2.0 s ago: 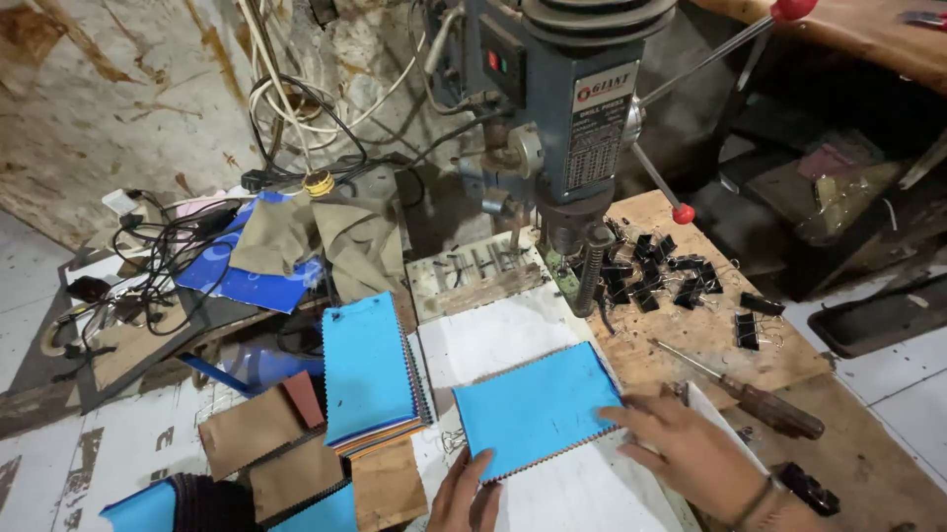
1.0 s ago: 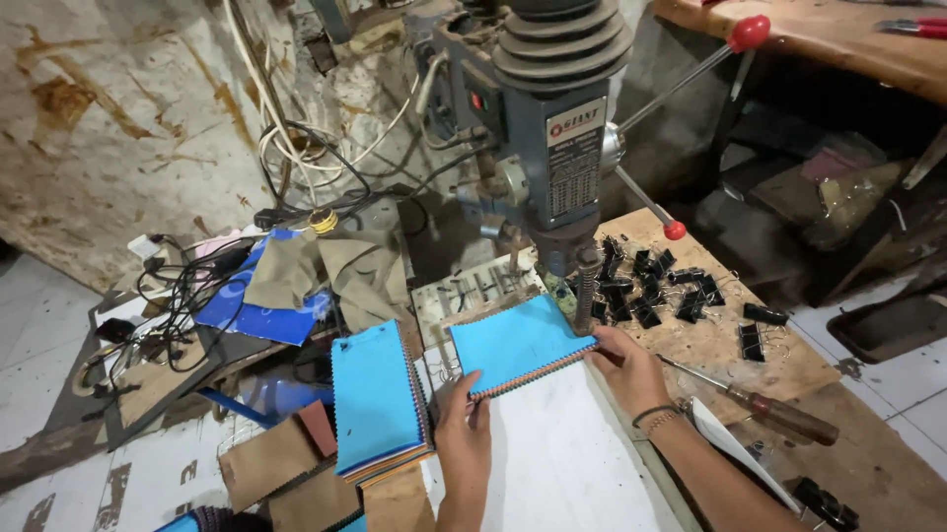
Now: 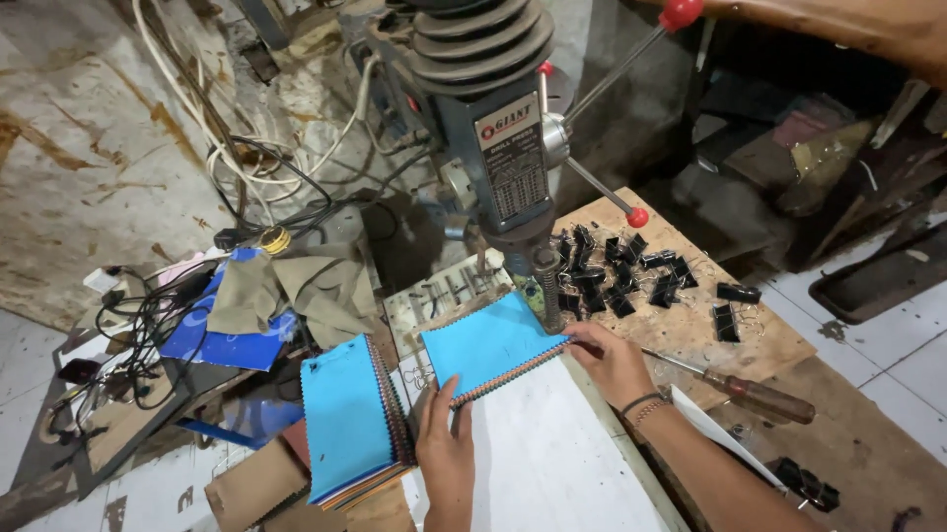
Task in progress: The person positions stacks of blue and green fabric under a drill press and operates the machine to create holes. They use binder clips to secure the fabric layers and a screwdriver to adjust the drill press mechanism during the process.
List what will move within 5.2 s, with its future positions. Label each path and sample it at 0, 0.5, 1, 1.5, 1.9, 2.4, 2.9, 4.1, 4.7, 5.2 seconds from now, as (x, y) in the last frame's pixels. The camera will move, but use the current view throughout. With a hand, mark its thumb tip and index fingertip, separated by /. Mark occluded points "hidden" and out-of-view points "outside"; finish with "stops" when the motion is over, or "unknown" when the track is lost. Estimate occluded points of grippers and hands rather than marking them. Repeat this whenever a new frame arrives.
left hand: (469, 409)/(456, 379) (468, 405)/(461, 379) (468, 402)/(459, 379) (468, 407)/(459, 379) (471, 407)/(452, 372) (468, 408)/(457, 382) (466, 401)/(442, 377) (532, 323)/(522, 301) stops
right hand: (570, 351)/(564, 334) (574, 350)/(570, 327) (576, 349)/(570, 342) (572, 352)/(570, 337) (571, 352)/(571, 336) (573, 351)/(574, 335) (572, 352)/(573, 333) (616, 301)/(602, 303) (575, 300)/(563, 305) (567, 291)/(561, 306)

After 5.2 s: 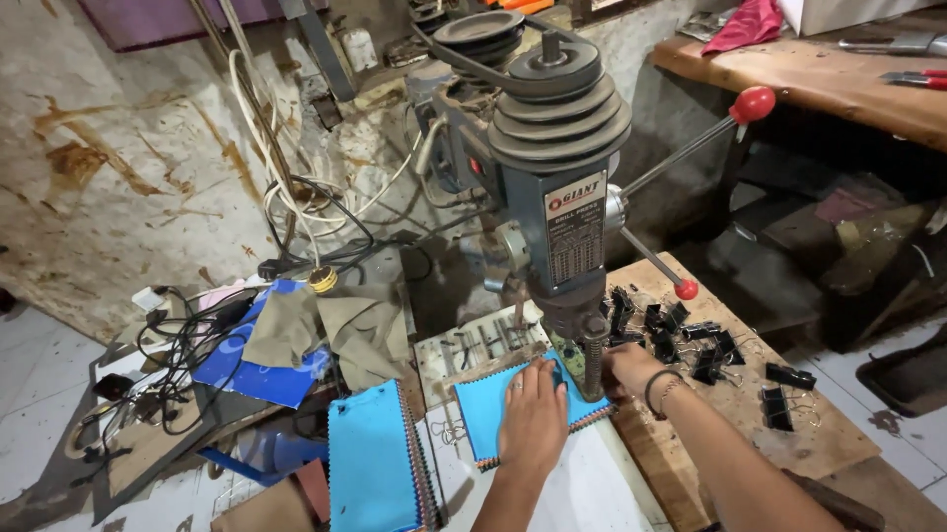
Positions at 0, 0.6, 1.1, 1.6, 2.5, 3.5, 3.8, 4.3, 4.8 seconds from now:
left hand: (564, 386)/(552, 360) (562, 388)/(551, 361) (568, 387)/(555, 361) (567, 391)/(555, 362) (566, 393)/(555, 363) (568, 390)/(558, 363) (562, 386)/(561, 372) (743, 242)/(697, 154) (696, 240)/(704, 159)
right hand: (603, 355)/(594, 371) (603, 353)/(601, 350) (805, 65)/(788, 32) (722, 240)/(747, 283) (669, 288)/(680, 281) (651, 279)/(664, 265) (648, 276)/(661, 262) (679, 276)/(680, 256) (714, 202)/(697, 163)

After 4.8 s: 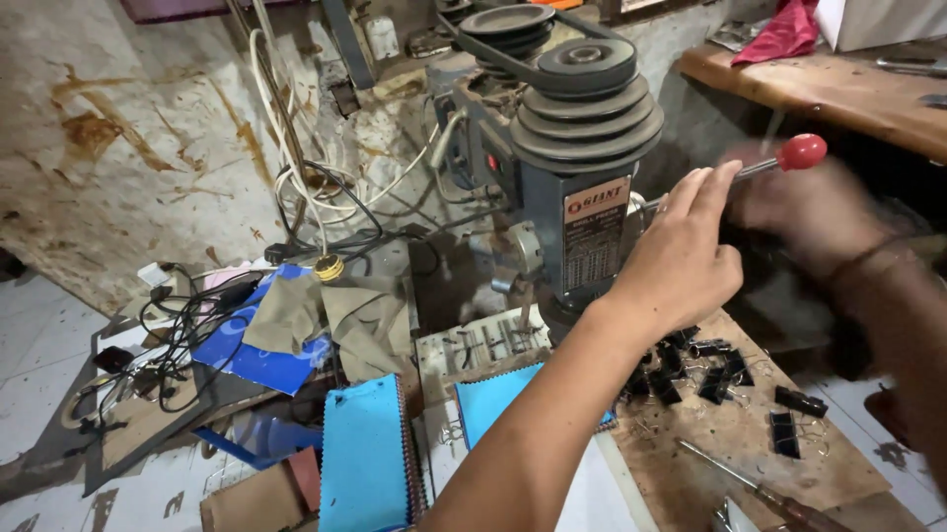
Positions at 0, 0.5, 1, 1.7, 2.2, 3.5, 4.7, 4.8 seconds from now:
blue fabric swatch stack: (511, 403) (511, 403) (528, 411) (529, 413) stops
left hand: (719, 251)/(734, 167) (661, 354)/(681, 327) (567, 392)/(559, 372) (565, 393)/(559, 370) stops
right hand: (740, 214)/(724, 171) (659, 156)/(705, 227) (695, 193)/(742, 229) (696, 205)/(746, 243) (699, 207)/(744, 249) (704, 227)/(739, 264) (704, 239)/(731, 273) (707, 243)/(733, 276)

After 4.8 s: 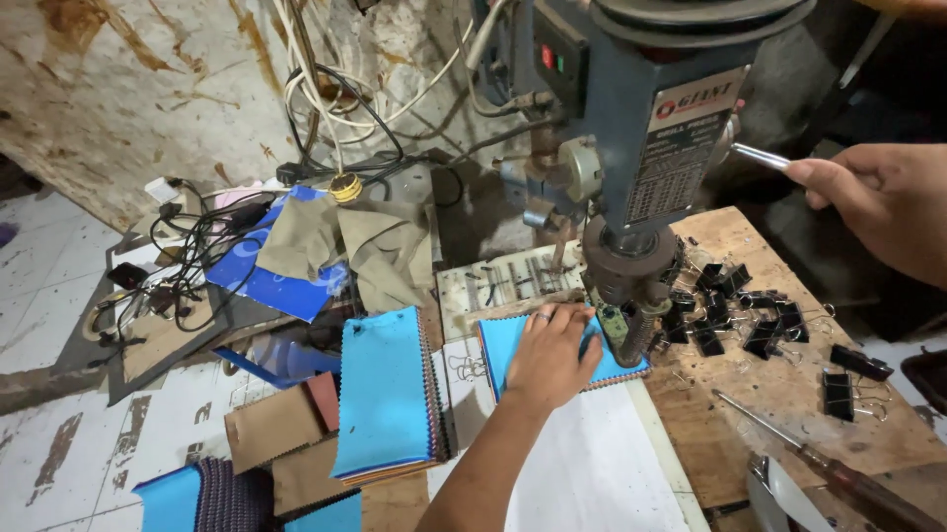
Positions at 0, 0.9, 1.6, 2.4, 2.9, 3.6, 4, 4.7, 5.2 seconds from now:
right hand: (796, 166)/(818, 209) (799, 170)/(816, 209) (801, 172)/(823, 214) (797, 179)/(818, 218) (799, 178)/(810, 219) (792, 185)/(807, 219) (793, 180)/(802, 226) (780, 195)/(794, 222) (778, 198)/(798, 232)

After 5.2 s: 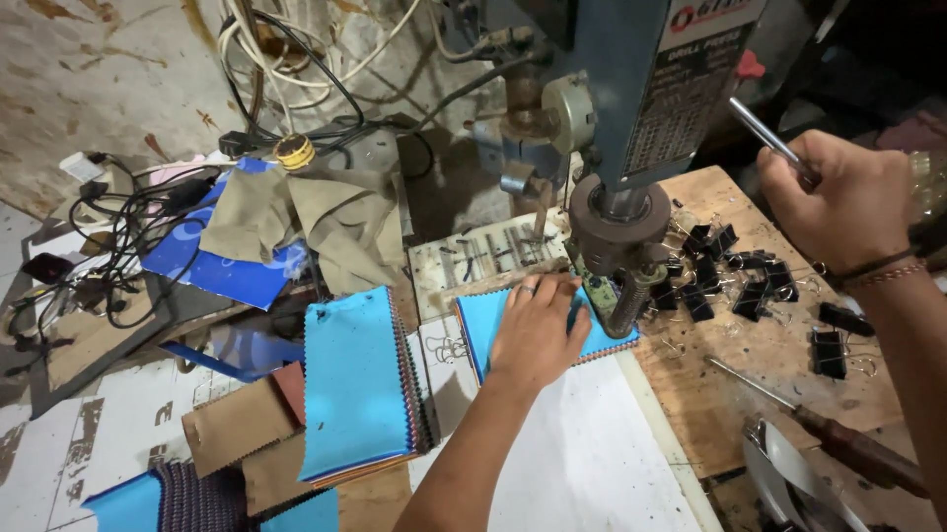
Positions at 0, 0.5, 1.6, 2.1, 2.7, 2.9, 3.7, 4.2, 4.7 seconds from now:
right hand: (770, 151)/(790, 187) (768, 153)/(789, 191) (760, 151)/(780, 188) (758, 146)/(777, 186) (755, 148)/(771, 189) (759, 156)/(776, 197) stops

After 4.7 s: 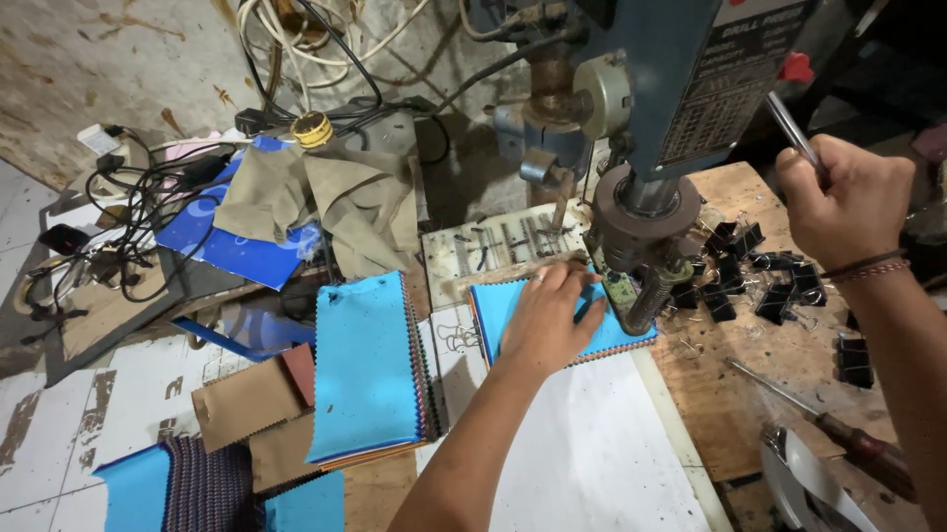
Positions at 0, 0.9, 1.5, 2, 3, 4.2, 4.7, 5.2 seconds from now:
drill press feed handle with red knobs: (771, 96) (769, 99) (772, 103) (775, 109) (768, 104) (748, 73) (762, 66) (763, 68)
right hand: (792, 151)/(812, 198) (779, 145)/(806, 205) (776, 145)/(802, 201) (771, 142)/(802, 199) (768, 143)/(789, 199) (750, 147)/(765, 192) (756, 144)/(770, 191) (751, 139)/(763, 183)

